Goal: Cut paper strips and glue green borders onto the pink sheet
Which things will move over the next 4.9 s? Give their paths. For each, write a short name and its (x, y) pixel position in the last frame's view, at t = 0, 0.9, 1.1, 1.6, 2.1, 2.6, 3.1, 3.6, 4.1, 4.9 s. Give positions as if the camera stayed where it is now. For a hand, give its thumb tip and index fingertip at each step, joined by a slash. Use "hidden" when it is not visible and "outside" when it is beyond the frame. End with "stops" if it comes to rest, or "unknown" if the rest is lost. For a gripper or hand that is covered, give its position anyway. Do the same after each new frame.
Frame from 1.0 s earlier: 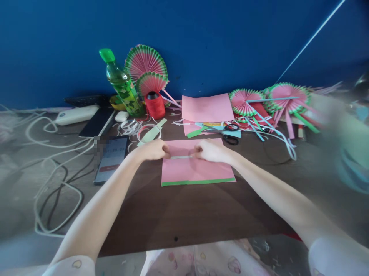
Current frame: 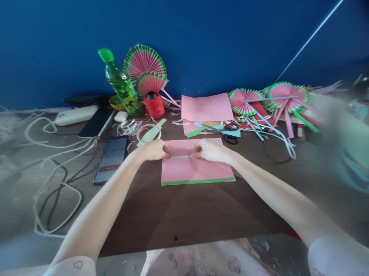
left hand: (169, 158)/(166, 160) (168, 158)/(165, 159) (168, 158)/(165, 159) (164, 158)/(159, 156) (182, 152)/(180, 153) (178, 156)/(180, 154) (177, 154)/(179, 154) (175, 154)/(180, 155) (175, 154)/(179, 155) (175, 154)/(181, 157)

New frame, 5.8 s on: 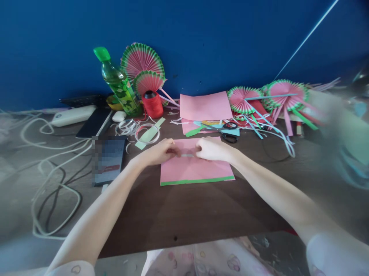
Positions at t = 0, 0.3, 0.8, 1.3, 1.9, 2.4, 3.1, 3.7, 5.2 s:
white tape roll: (148, 133) (148, 133) (148, 133) (148, 133) (148, 133) (166, 129) (184, 131) (182, 131) (178, 135)
left hand: (174, 153)/(179, 157) (174, 154)/(179, 158) (173, 154)/(179, 158) (172, 154)/(177, 159) (155, 135)/(154, 138) (172, 132)/(168, 133) (180, 146)/(185, 143) (185, 146)/(190, 149) (187, 143)/(189, 143)
right hand: (200, 155)/(203, 159) (202, 154)/(204, 159) (204, 155)/(208, 157) (203, 155)/(214, 154) (197, 139)/(200, 144) (199, 125)/(193, 120) (191, 130)/(186, 117) (190, 134)/(186, 118) (189, 143)/(186, 139)

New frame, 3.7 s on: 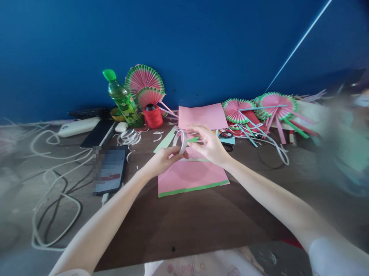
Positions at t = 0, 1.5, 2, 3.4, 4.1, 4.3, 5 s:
white tape roll: (180, 142) (177, 145) (176, 145) (172, 147) (176, 144) (175, 141) (153, 145)
strip of white tape backing: hidden hidden hidden (190, 138) (194, 144) stops
left hand: (184, 155)/(188, 158) (185, 152)/(187, 152) (185, 152)/(186, 155) (175, 147)/(182, 149) (173, 143)/(179, 142) (164, 139)/(171, 138) (175, 153)/(177, 152)
right hand: (188, 144)/(183, 130) (187, 152)/(184, 149) (188, 150)/(184, 145) (197, 132)/(201, 133) (197, 145)/(201, 143) (200, 149)/(204, 148) (209, 133)/(212, 137)

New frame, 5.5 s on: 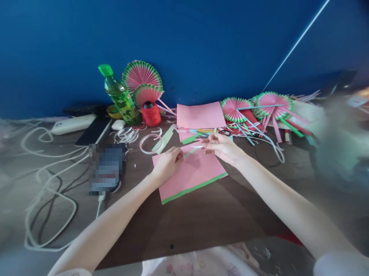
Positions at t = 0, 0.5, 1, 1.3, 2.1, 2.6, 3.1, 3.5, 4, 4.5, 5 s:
right hand: (203, 145)/(212, 141) (190, 148)/(201, 139) (191, 147)/(202, 140) (191, 147)/(202, 139) (190, 147)/(200, 141) (191, 146)/(200, 141) (190, 146)/(200, 141) (191, 147)/(199, 141) (191, 146)/(199, 141) (198, 143)/(201, 141) (200, 145)/(201, 143)

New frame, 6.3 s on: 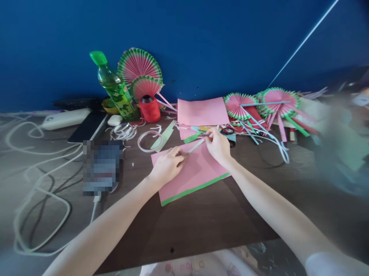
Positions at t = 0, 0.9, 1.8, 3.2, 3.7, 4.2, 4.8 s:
thin pale green paper strip: (187, 153) (185, 152) (181, 144) (184, 146) stops
strip of white tape backing: (197, 145) (195, 145) (191, 134) (179, 143) stops
left hand: (186, 159)/(187, 161) (183, 158)/(184, 151) (183, 146)/(186, 151) (186, 150)/(192, 153) stops
right hand: (208, 138)/(206, 136) (202, 133)/(209, 131) (193, 146)/(189, 146) (190, 149)/(187, 150) stops

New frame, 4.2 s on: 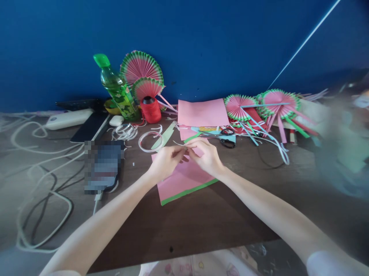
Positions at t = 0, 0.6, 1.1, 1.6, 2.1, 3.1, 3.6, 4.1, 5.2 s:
thin pale green paper strip: (184, 146) (184, 146) (184, 146) (184, 146) (184, 146) (182, 146) (183, 147) (187, 154) (184, 151)
strip of white tape backing: (179, 143) (179, 143) (179, 144) (179, 144) (178, 144) (210, 129) (244, 111) hidden hidden
left hand: (186, 151)/(192, 154) (185, 153)/(191, 156) (185, 152)/(192, 155) (185, 152)/(189, 157) (185, 153)/(192, 156) (183, 147)/(189, 149) (183, 149)/(185, 157) (188, 156)/(189, 163) (185, 153)/(185, 154)
right hand: (190, 149)/(187, 151) (189, 150)/(187, 152) (190, 150)/(187, 152) (189, 149)/(187, 152) (191, 150)/(187, 153) (220, 120)/(220, 120) (243, 118)/(241, 119) (207, 129)/(203, 132) (193, 154)/(190, 161)

